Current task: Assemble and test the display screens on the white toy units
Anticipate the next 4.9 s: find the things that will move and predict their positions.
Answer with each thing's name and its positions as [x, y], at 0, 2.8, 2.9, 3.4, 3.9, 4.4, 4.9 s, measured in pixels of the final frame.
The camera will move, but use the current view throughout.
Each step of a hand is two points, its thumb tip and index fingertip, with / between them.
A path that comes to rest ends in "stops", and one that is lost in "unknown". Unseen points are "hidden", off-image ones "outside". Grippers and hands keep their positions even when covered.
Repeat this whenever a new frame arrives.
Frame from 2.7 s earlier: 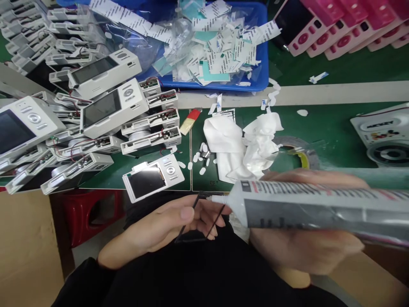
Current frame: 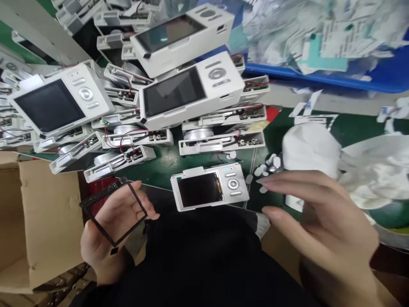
black-framed clear screen cover: [115, 211] [128, 213] [138, 224] [147, 257] [148, 249] [128, 201] [168, 195]
left hand: [86, 220]/[139, 184] [100, 206]/[153, 196] [101, 219]/[168, 205] [92, 262]/[194, 230] [106, 238]/[192, 231] [95, 199]/[152, 183] unknown
right hand: [259, 198]/[261, 187] [267, 187]/[255, 180] [254, 186]/[251, 179] [248, 182]/[240, 174] [225, 213]/[228, 166] [210, 206]/[230, 157] [212, 207]/[233, 156]

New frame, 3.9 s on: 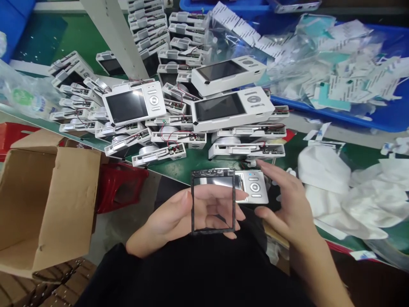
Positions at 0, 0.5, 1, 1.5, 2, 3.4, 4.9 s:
black-framed clear screen cover: [213, 202] [181, 177] [208, 181] [230, 184] [233, 184] [236, 184] [231, 193]
white toy camera with blue indicator light: [238, 186] [237, 186] [239, 185] [240, 185] [243, 185] [242, 186] [241, 194]
left hand: [185, 188]/[243, 196] [162, 169]/[196, 169] unknown
right hand: [252, 206]/[259, 166] [236, 202]/[261, 159] [238, 202]/[264, 158] [241, 201]/[264, 157] [245, 200]/[267, 156] [242, 202]/[266, 159] [242, 210]/[281, 177]

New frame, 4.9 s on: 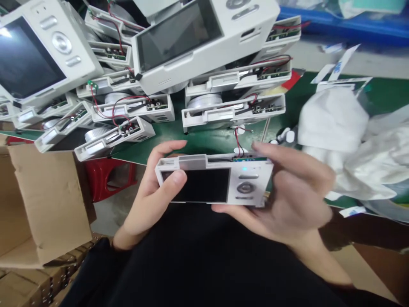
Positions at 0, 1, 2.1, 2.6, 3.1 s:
black-framed clear screen cover: [198, 185] [192, 197] [211, 188] hidden hidden
white toy camera with blue indicator light: [214, 181] [206, 188] [221, 176] [243, 167] [241, 145]
right hand: [217, 199]/[266, 160] [209, 197]/[241, 148] [233, 178]/[243, 154] unknown

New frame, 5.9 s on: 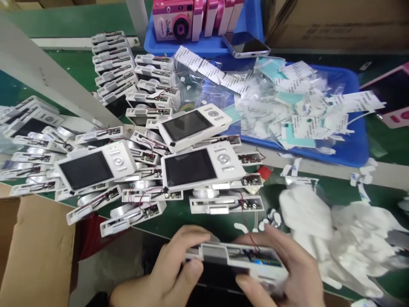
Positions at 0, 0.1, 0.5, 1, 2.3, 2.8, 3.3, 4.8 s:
black-framed clear screen cover: [217, 280] [214, 273] [207, 276] [209, 296] hidden hidden hidden hidden
white toy camera with blue indicator light: [233, 269] [228, 267] [221, 280] [224, 299] [214, 251] stops
white toy camera with black screen: [202, 166] [202, 166] [202, 166] [202, 166] [200, 172] [244, 290] outside outside
left hand: [196, 264]/[210, 238] [190, 254]/[205, 238] [194, 250]/[198, 235] [187, 276]/[196, 247] [205, 198]/[169, 140] unknown

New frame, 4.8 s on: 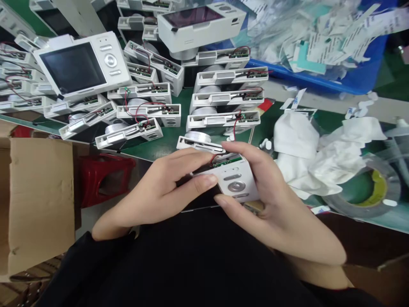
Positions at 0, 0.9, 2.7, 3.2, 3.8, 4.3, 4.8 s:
white toy camera with black screen: [220, 181] [221, 171] [259, 168] [277, 168] [250, 132] [252, 144] [242, 164]
left hand: [221, 177]/[229, 172] [204, 162]/[213, 143] [236, 182]/[254, 130] [223, 239]/[246, 124] [219, 181]/[214, 140] [226, 203]/[231, 166] [209, 203]/[214, 147]
right hand: [213, 202]/[219, 137] [215, 192]/[245, 127] unknown

